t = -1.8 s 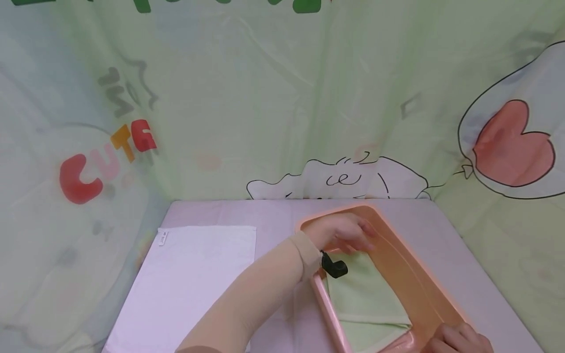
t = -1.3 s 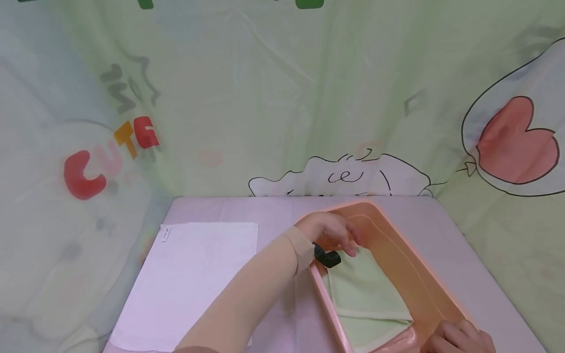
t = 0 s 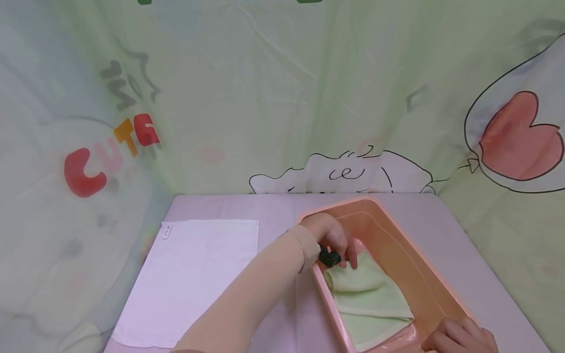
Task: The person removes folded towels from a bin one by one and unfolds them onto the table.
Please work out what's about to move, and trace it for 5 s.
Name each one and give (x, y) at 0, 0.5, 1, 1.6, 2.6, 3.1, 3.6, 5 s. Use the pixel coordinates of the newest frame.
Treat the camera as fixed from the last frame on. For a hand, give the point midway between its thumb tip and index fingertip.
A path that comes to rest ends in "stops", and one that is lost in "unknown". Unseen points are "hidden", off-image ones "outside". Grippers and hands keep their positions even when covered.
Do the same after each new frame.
light green towel: (366, 296) (366, 295) (366, 295) (362, 286) (364, 281) (372, 273) (378, 268) (384, 275)
left hand: (363, 267) (377, 255) (375, 258) (377, 245) (387, 251) (400, 247) (409, 241) (408, 235)

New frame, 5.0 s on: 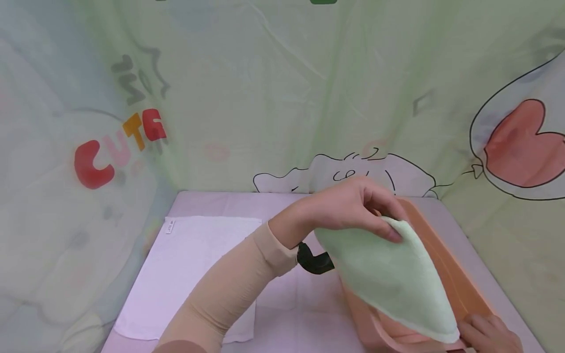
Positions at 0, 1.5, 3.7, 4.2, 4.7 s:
light green towel: (390, 275) (277, 318) (295, 292) (296, 291) (294, 287)
orange plastic bin: hidden (434, 269) hidden hidden (470, 259)
left hand: (414, 236) (312, 288) (335, 254) (333, 253) (326, 232)

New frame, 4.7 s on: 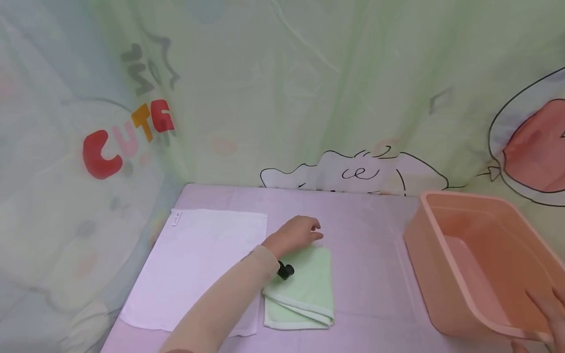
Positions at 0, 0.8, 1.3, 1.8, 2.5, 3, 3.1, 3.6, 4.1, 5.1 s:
light green towel: (300, 289) (300, 289) (300, 289) (300, 289) (299, 283) (299, 282) (300, 282) (304, 283) (307, 283) (319, 284)
left hand: (333, 231) (300, 235) (294, 272) (292, 302) (298, 330) stops

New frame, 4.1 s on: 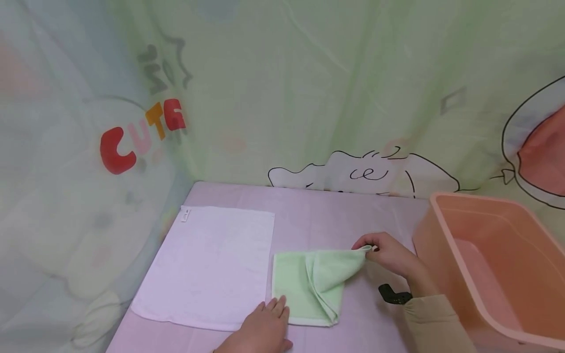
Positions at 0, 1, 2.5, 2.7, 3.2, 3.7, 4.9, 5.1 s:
light green towel: (313, 281) (325, 284) (324, 285) (325, 284) (326, 279) stops
left hand: (304, 326) (303, 326) (325, 341) (323, 339) (319, 319) (313, 293) (304, 250) (304, 246)
right hand: (372, 253) (407, 266) (370, 258) (372, 260) (379, 265) (382, 272) (374, 296) (369, 299)

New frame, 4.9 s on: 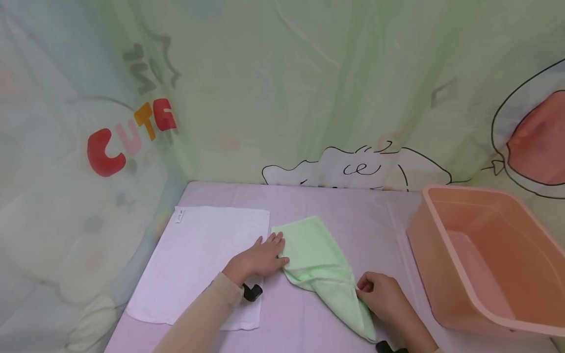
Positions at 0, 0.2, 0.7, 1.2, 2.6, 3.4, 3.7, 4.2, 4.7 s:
light green towel: (323, 270) (320, 272) (316, 273) (310, 273) (307, 274) (308, 274) (309, 274) (317, 278) (325, 283)
right hand: (369, 290) (364, 294) (354, 297) (348, 297) (301, 264) (313, 251) (321, 247) (346, 245) (373, 253)

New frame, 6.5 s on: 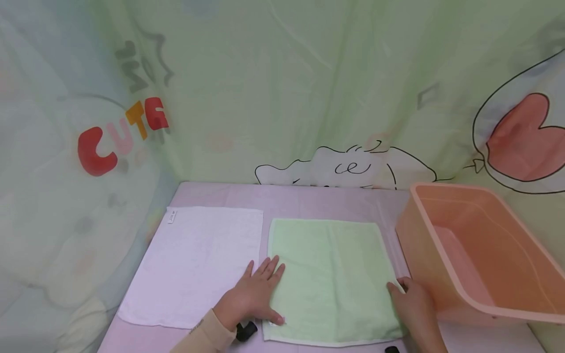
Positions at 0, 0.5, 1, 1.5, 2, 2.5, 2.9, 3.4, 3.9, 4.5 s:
right hand: (403, 282) (408, 285) (405, 288) (409, 300) (373, 269) (341, 254) (336, 255) (340, 248) (344, 243) (355, 237)

